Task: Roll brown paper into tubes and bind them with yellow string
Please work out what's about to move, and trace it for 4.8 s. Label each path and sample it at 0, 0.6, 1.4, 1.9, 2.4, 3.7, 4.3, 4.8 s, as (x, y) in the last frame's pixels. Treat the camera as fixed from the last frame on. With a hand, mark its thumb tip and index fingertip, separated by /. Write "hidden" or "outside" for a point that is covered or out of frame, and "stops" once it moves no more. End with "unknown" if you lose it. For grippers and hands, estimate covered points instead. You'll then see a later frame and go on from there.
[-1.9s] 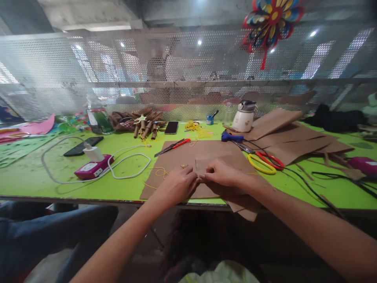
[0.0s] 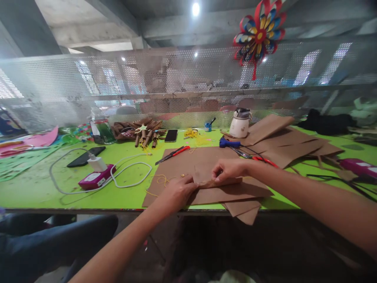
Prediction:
right hand: (217, 183)/(215, 184) (211, 190)/(207, 186) (215, 189)/(210, 185) (225, 175)/(222, 173) (223, 186)/(222, 184) (203, 185)/(205, 187) (205, 184)/(203, 187) (204, 186)/(207, 188)

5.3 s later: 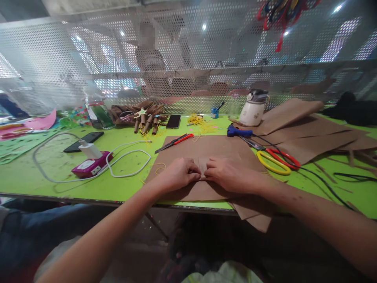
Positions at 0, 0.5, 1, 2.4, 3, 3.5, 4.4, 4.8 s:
brown paper roll with yellow string: (203, 175) (206, 174) (211, 174) (210, 171) (211, 170) (211, 169) (211, 166) (212, 164)
left hand: (199, 175)/(202, 178) (201, 177)/(201, 178) (202, 176)/(201, 180) (202, 168)/(203, 172) (204, 173)/(200, 174) (204, 169)/(202, 174) (201, 164)/(198, 171) (201, 162)/(201, 165)
right hand: (208, 179)/(211, 182) (209, 178)/(211, 181) (223, 174)/(218, 175) (221, 173)/(217, 174) (221, 170)/(217, 171) (225, 168)/(224, 171) (221, 161)/(218, 157) (220, 158)/(218, 156)

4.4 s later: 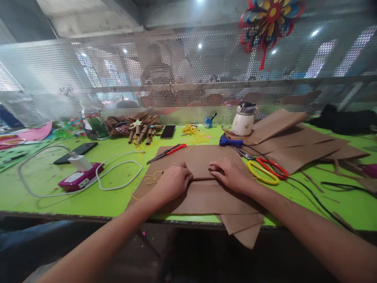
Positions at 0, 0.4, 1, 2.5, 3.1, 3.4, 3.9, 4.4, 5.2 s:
brown paper roll with yellow string: (202, 178) (203, 176) (203, 173) (203, 172) (201, 173) (198, 171) (199, 171) (199, 170) (197, 165)
left hand: (192, 175)/(189, 183) (192, 173)/(192, 177) (193, 176)/(189, 181) (195, 173)/(191, 177) (190, 172)/(191, 176) (188, 171)/(187, 177) (192, 171)/(192, 173) (190, 170)/(188, 174) (189, 163)/(188, 167)
right hand: (212, 172)/(209, 168) (212, 169)/(209, 167) (231, 158)/(228, 161) (217, 169)/(218, 172) (219, 169)/(217, 170) (210, 172)/(210, 174) (208, 172)/(209, 174) (210, 170)/(210, 170) (208, 167)/(207, 166)

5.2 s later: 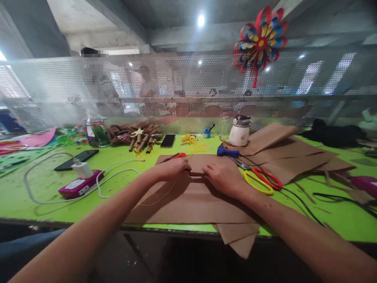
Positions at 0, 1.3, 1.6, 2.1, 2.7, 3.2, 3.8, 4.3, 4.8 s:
brown paper roll with yellow string: (196, 174) (200, 171) (201, 174) (202, 174) stops
left hand: (188, 172)/(188, 176) (193, 170)/(189, 173) (194, 173)/(190, 176) (193, 179)/(193, 178) (194, 178)/(194, 177) (192, 177)/(191, 177) (197, 179)/(196, 176) (194, 177)/(193, 177) (194, 179)/(193, 177)
right hand: (206, 176)/(206, 175) (210, 175)/(208, 171) (208, 177)/(210, 176) (207, 178)/(210, 177) (212, 178)/(216, 178) (215, 176)/(219, 177) (217, 178)/(221, 180) (215, 177)/(218, 180) (214, 177)/(217, 180)

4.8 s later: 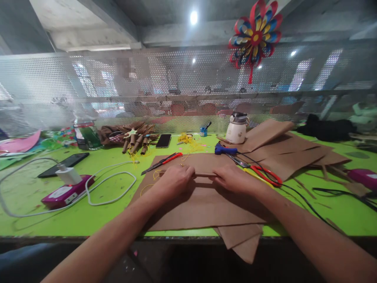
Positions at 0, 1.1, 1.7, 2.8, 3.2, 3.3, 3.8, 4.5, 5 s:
brown paper roll with yellow string: (203, 174) (202, 176) (201, 170) (194, 170) (198, 172) (199, 173) (198, 172) (200, 176) (192, 160)
left hand: (191, 180)/(191, 177) (192, 180)/(192, 180) (187, 177)/(186, 176) (184, 174)/(181, 177) (189, 177)/(186, 179) (190, 178)/(185, 180) (185, 178)/(183, 179) (190, 182)/(190, 183) (170, 153)/(172, 151)
right hand: (213, 177)/(216, 180) (210, 179)/(214, 180) (215, 173)/(222, 174) (236, 157)/(224, 152) (208, 178)/(208, 170) (210, 177)/(209, 173) (217, 173)/(211, 167) (209, 181)/(210, 181) (215, 170)/(213, 169)

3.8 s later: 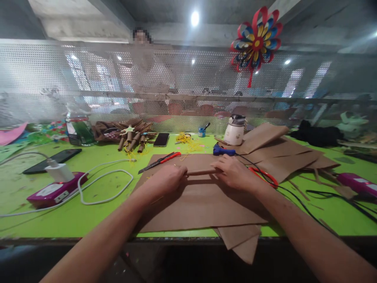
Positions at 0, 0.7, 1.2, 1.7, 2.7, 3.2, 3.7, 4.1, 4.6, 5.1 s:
brown paper roll with yellow string: (197, 171) (199, 176) (193, 159) (188, 161) (191, 160) (199, 167) (199, 168) (199, 168) (200, 167) (200, 174)
left hand: (185, 177)/(182, 179) (189, 182)/(190, 182) (173, 151)/(174, 149) (199, 163)/(200, 165) (190, 156)/(189, 156) (198, 160)/(200, 158) (198, 165)/(200, 162) (200, 164)/(203, 165) (203, 166)/(204, 168) (201, 164)/(201, 163)
right hand: (217, 174)/(211, 168) (208, 181)/(209, 181) (215, 170)/(213, 169) (211, 171)/(206, 167) (202, 176)/(200, 164) (205, 174)/(203, 191) (203, 177)/(202, 191) (204, 171)/(199, 184) (204, 172)/(201, 184) (213, 164)/(207, 162)

